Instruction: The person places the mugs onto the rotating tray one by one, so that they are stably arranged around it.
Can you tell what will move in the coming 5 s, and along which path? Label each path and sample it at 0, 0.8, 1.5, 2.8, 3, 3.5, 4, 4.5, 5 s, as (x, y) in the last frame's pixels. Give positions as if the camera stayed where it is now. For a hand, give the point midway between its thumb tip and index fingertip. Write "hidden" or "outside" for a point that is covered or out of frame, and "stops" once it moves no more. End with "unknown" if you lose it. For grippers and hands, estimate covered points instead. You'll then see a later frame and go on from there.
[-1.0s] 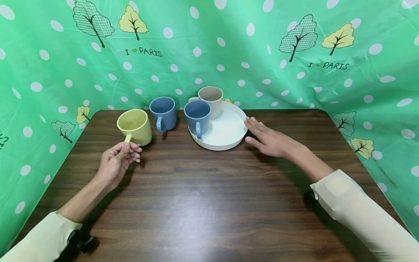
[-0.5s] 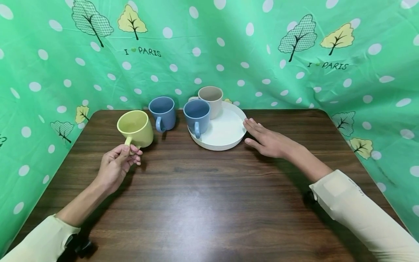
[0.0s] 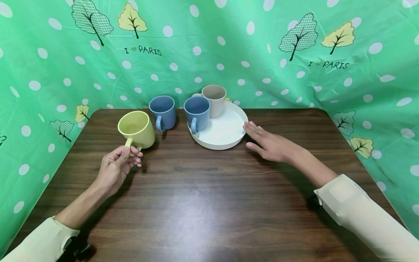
yellow mug: (137, 129) (142, 131) (146, 134) (161, 132) (165, 131) (175, 124) (185, 118) (193, 116) (196, 114)
blue mug: (197, 114) (198, 109) (200, 106) (202, 105) (206, 102) stops
beige mug: (215, 100) (220, 100) (224, 101) (228, 103) (231, 104) stops
left hand: (138, 151) (141, 154) (144, 158) (160, 156) (164, 153) (174, 146) (186, 139) (194, 136) (198, 134)
right hand: (252, 135) (249, 144) (245, 149) (236, 154) (235, 155) unknown

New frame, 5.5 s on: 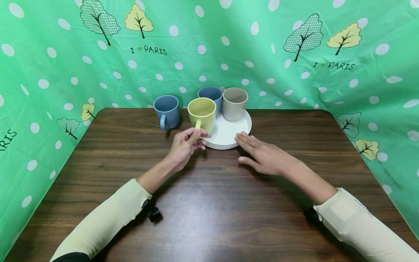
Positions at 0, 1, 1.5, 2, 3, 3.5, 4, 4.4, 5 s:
left hand: (209, 132) (219, 132) (218, 133) (217, 132) (203, 132) (189, 129) (181, 126) (174, 127) (169, 125)

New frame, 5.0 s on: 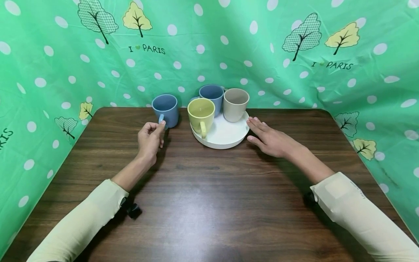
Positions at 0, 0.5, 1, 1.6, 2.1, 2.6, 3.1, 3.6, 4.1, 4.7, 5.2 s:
blue mug: (166, 111) (165, 110) (165, 110) (165, 110) (165, 110) (165, 111) (161, 112) (161, 115) (160, 118) (163, 123) (167, 128)
left hand: (167, 124) (166, 123) (171, 122) (171, 120) (171, 121) (171, 122) (167, 124) (165, 128) (163, 133) (164, 140) (166, 145)

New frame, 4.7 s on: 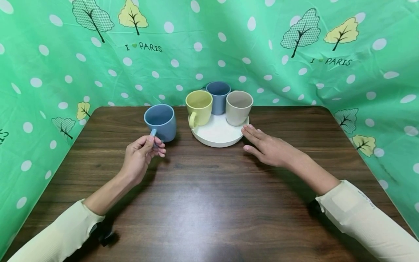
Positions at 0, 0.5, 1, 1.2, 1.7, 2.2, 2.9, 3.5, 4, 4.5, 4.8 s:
blue mug: (161, 122) (165, 127) (172, 130) (174, 131) (183, 132) (193, 129) (201, 124) (208, 121) (213, 121) (217, 119) (218, 120)
left hand: (162, 139) (164, 145) (169, 150) (170, 152) (179, 153) (190, 149) (200, 143) (208, 139) (215, 138) (221, 136) (221, 135)

